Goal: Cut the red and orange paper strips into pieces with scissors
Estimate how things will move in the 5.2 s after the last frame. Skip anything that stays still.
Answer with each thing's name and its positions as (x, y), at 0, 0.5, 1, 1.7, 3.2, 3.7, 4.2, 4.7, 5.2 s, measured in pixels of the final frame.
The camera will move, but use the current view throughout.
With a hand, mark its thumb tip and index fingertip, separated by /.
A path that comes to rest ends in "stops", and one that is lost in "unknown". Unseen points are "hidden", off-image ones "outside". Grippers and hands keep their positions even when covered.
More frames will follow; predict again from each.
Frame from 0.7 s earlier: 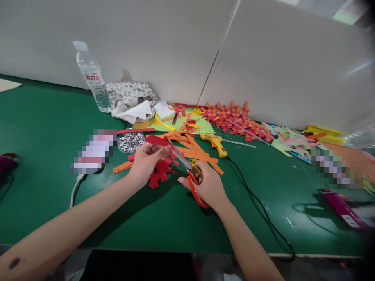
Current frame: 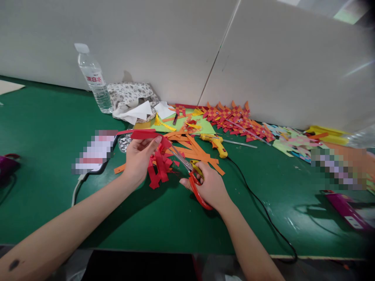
red and yellow handled scissors: (195, 173) (194, 174) (194, 173) (193, 173) (193, 174) (202, 164) (204, 166) (204, 166) (201, 168)
short folded red paper strip: (145, 135) (153, 141) (159, 145) (159, 144) (169, 149) (176, 154) (179, 162) (179, 162) (178, 165)
left hand: (161, 139)/(158, 140) (167, 144)/(164, 145) (171, 150)/(167, 151) (173, 152)/(167, 154) (178, 156)/(169, 158) (182, 162)/(173, 162) (181, 159)/(176, 161) (181, 158)/(176, 162) (176, 150)/(173, 154)
right hand: (183, 180)/(193, 174) (183, 181)/(193, 175) (183, 180)/(194, 176) (182, 179)/(196, 179) (180, 179)/(198, 181) (186, 175)/(197, 172) (183, 181)/(196, 172) stops

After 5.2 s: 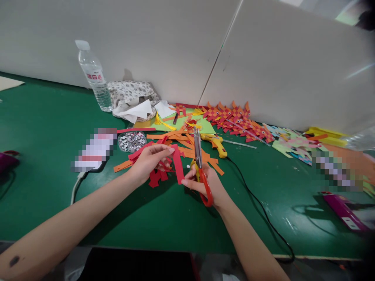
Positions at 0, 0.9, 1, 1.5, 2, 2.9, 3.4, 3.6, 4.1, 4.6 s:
left hand: (176, 149)/(173, 153) (172, 147)/(169, 152) (172, 147)/(169, 152) (181, 163)/(174, 153) (182, 167)/(176, 157) stops

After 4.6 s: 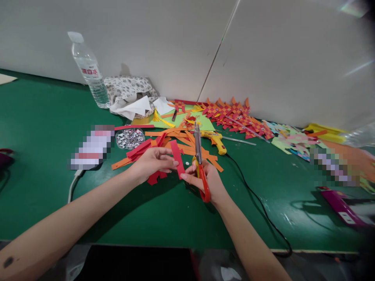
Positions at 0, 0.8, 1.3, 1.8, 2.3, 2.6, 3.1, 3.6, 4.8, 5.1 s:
red and yellow handled scissors: (200, 162) (191, 167) (191, 168) (192, 169) (195, 165) (193, 166) (191, 168) (191, 169) (194, 165) (209, 159)
short folded red paper strip: (178, 159) (171, 147) (172, 149) (173, 148) (174, 150) (175, 151) (175, 151) (175, 152) (174, 152) (165, 137)
left hand: (181, 164)/(172, 155) (175, 149)/(169, 149) (177, 151)/(170, 151) (176, 152)/(170, 151) (178, 154)/(171, 152) (178, 154)/(172, 151) (179, 154)/(171, 152) (177, 155)/(174, 153) (176, 154)/(170, 151) (164, 140)/(162, 138)
right hand: (181, 176)/(193, 168) (179, 174)/(193, 169) (180, 175)/(195, 173) (179, 176)/(196, 176) (185, 169)/(201, 175) (182, 172)/(196, 170) (181, 174)/(194, 171) (180, 176)/(193, 172) (184, 169)/(198, 174) (197, 160)/(203, 161)

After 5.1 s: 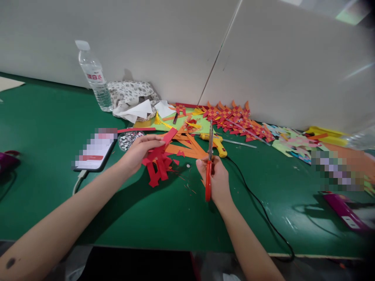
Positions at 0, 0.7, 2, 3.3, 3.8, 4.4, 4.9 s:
red and yellow handled scissors: (210, 162) (217, 153) (212, 152) (212, 156) (201, 163) (195, 166) (193, 169)
long red paper strip: (132, 130) (132, 130) (114, 131) (182, 161) (179, 166) stops
left hand: (166, 143)/(163, 141) (168, 156)/(172, 149) (152, 138)/(152, 137) (181, 168)/(187, 161) (176, 150)/(169, 151) (181, 161)/(171, 153) (183, 164)/(174, 154)
right hand: (198, 162)/(203, 163) (212, 157)/(216, 157) (209, 156)/(212, 157) (197, 162)/(207, 159) (185, 174)/(195, 168) (181, 174)/(190, 167) (178, 179)/(190, 171)

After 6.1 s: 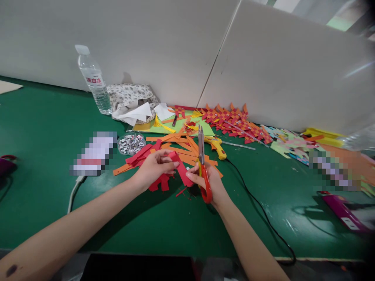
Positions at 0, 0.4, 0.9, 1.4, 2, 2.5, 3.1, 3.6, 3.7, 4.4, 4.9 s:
long red paper strip: (182, 169) (179, 164) (179, 163) (178, 162) (176, 159) stops
left hand: (181, 164)/(176, 156) (179, 161)/(172, 154) (174, 150)/(172, 152) (170, 147)/(167, 152) (184, 165)/(178, 170) (186, 168)/(179, 171) (187, 172)/(181, 172) stops

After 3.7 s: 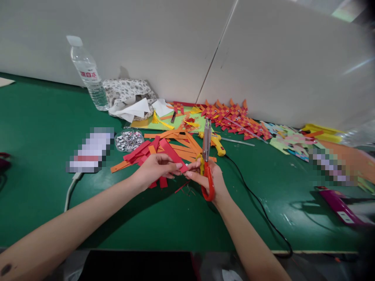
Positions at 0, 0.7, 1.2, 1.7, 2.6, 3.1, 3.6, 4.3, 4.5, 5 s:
long red paper strip: (173, 155) (174, 155) (174, 156) (174, 156) (176, 160) (178, 161) (180, 159) (180, 154) (179, 154) (175, 175)
left hand: (185, 166)/(178, 168) (185, 167)/(178, 169) (186, 167)/(178, 169) (186, 169)/(178, 170) (168, 143)/(167, 144) (168, 144)/(165, 146) (166, 140)/(165, 150) (184, 166)/(181, 166) (184, 167)/(179, 164) (181, 169)/(185, 167)
right hand: (186, 175)/(197, 166) (186, 173)/(196, 167) (186, 173)/(197, 166) (186, 174)/(197, 166) (182, 176)/(194, 167) (188, 173)/(196, 167) (190, 171)/(198, 166) (187, 171)/(198, 165) (186, 172)/(198, 167) (194, 163)/(199, 165)

